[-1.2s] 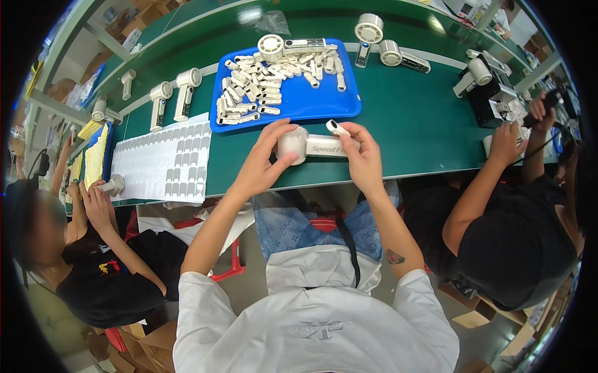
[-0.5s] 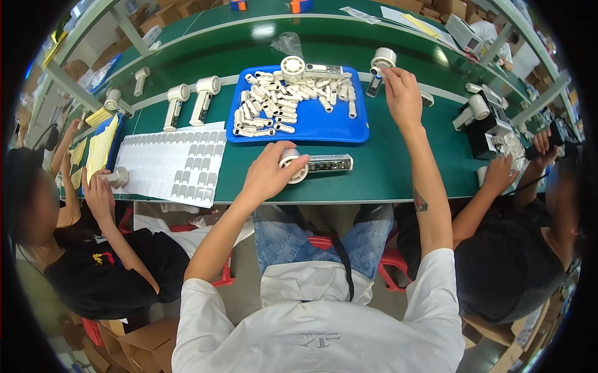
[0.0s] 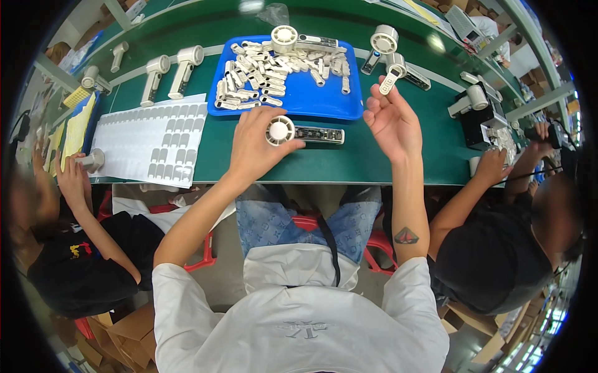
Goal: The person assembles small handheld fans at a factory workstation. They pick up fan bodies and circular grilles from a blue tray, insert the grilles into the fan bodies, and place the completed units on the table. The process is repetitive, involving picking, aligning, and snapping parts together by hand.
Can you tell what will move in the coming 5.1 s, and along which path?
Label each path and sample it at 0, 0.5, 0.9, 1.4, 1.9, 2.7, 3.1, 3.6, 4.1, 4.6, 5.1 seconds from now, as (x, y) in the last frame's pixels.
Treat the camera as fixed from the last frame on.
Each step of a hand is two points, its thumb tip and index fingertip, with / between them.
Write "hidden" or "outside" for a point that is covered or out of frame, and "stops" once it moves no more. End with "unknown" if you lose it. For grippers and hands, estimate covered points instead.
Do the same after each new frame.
white handheld fan body: (302, 133) (307, 148) (306, 149) (307, 150) (318, 172) (316, 166) (315, 158) (281, 138) (256, 110) (166, 40) (147, 77)
small white handle cover with dark circle: (390, 81) (332, 127) (317, 142) (314, 145) (321, 179) (322, 173) (338, 168) (317, 155) (275, 130) (170, 50) hidden
left hand: (296, 143)/(284, 115) (295, 160)/(295, 129) (300, 160)/(305, 134) (302, 157)/(308, 139) (310, 186)/(309, 170) (316, 175)/(309, 155) (293, 135)/(285, 115) (257, 118)/(261, 93) (270, 135)/(262, 115) (174, 49)/(168, 53) (147, 81)/(133, 77)
right hand: (395, 89)/(379, 79) (340, 136)/(336, 122) (324, 150)/(320, 140) (322, 147)/(320, 143) (325, 184)/(318, 156) (323, 177)/(317, 152) (339, 169)/(327, 150) (317, 157)/(296, 138) (280, 162)/(281, 123) (390, 173)/(398, 145) (414, 85)/(417, 70)

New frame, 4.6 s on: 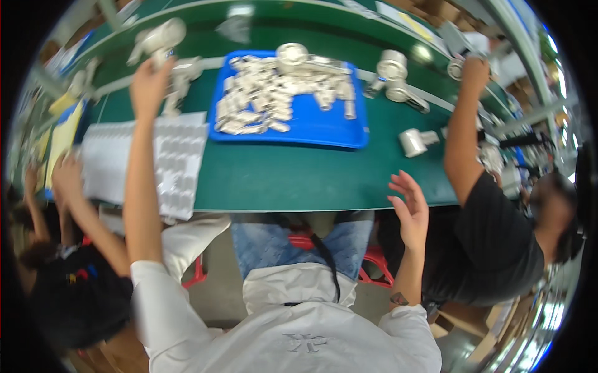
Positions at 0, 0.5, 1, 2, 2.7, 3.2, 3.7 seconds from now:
white handheld fan body: (164, 47) (139, 85) (144, 90) stops
white handheld fan body: (406, 95) (403, 94) (436, 88) hidden (356, 176) (317, 163) (321, 169)
small white handle cover with dark circle: hidden hidden (239, 104) (353, 181) (363, 200) (330, 162) (330, 168)
left hand: (173, 58)/(165, 61) (140, 89)/(125, 84) (246, 111)/(245, 97) (343, 198)/(358, 178) (337, 200)/(340, 187) (310, 178)/(322, 153) (316, 176)/(325, 159)
right hand: (392, 200)/(401, 173) (413, 109)/(417, 93) (427, 99)/(436, 92) (372, 162)/(354, 166) (367, 214)/(367, 191) (336, 171)/(335, 158) (340, 174)/(338, 165)

